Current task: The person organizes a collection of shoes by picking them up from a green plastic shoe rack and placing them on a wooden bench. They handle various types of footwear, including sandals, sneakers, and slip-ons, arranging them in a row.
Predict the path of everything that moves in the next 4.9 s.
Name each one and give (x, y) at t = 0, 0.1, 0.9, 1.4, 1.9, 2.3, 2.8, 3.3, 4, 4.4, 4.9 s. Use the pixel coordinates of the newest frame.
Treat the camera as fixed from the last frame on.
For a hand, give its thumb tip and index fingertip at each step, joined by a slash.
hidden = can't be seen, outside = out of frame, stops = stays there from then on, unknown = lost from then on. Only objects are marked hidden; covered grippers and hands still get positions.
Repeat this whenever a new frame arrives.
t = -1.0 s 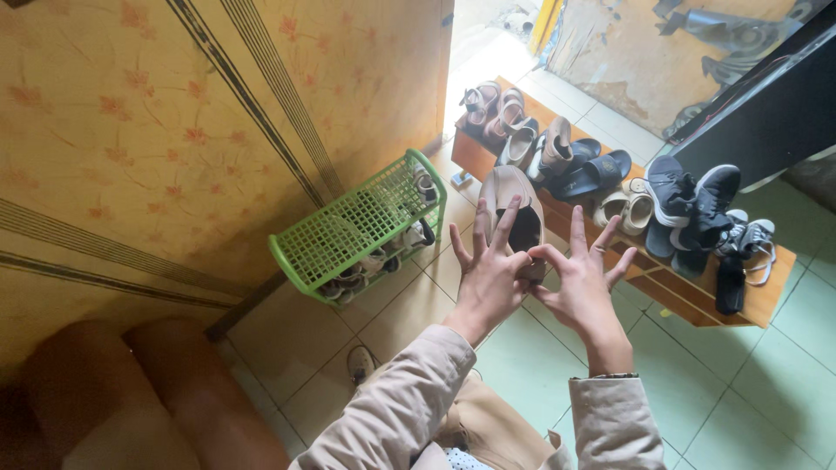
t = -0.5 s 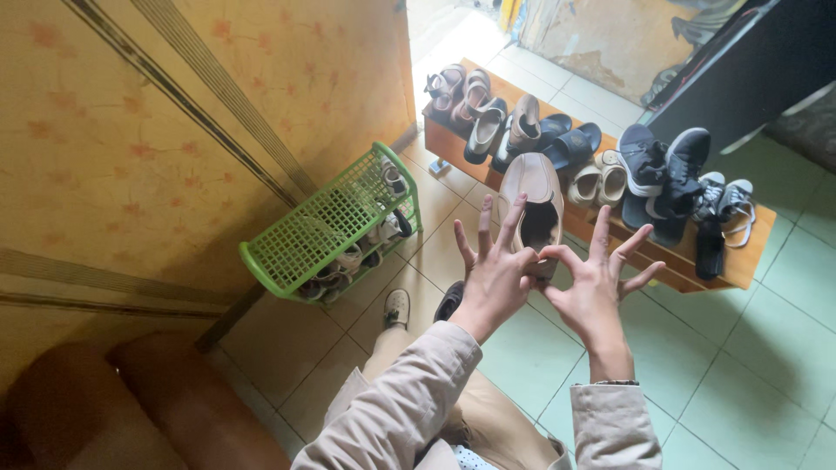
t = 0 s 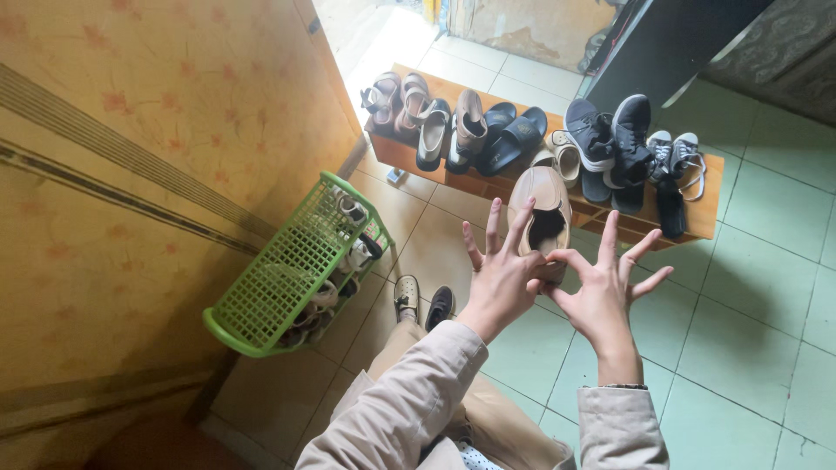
beige slip-on shoe: (539, 221) (538, 213) (450, 133) (436, 106) (437, 96) (446, 118) (449, 130) stops
left hand: (538, 285)/(541, 271) (533, 272)/(537, 257) (438, 169)/(442, 156) (430, 124)/(433, 99) (437, 114)/(426, 69) (435, 122)/(417, 82) (431, 128)/(413, 90) (432, 128)/(413, 88) (413, 143)/(394, 92) (384, 180)/(364, 129) (419, 202)/(402, 149)
right hand: (535, 291)/(549, 267) (533, 277)/(545, 253) (444, 175)/(448, 156) (450, 134)/(445, 114) (446, 129)/(441, 114) (447, 141)/(445, 127) (454, 150)/(454, 147) (442, 121)/(443, 112) (426, 123)/(439, 98) (428, 168)/(447, 140) (455, 190)/(476, 160)

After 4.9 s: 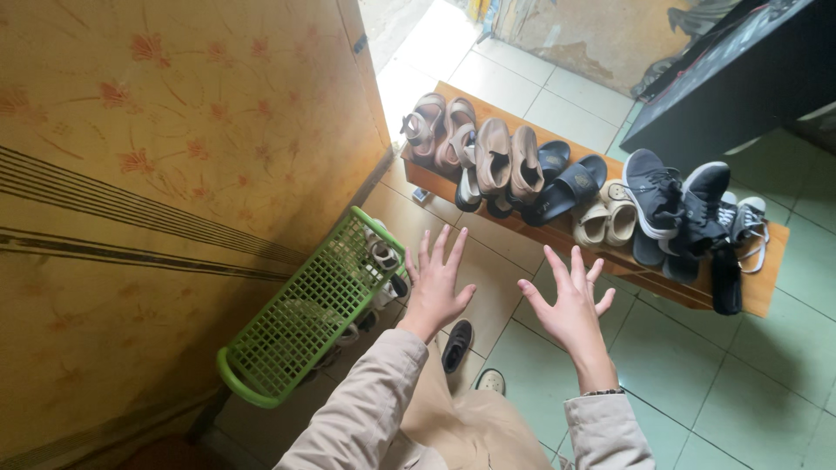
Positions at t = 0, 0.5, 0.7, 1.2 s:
left hand: (473, 290)/(463, 230) (537, 395)/(528, 333) (517, 422)/(497, 363) (429, 414)/(408, 370)
right hand: (520, 287)/(546, 249) (576, 390)/(600, 348) (550, 414)/(566, 366) (448, 384)/(448, 343)

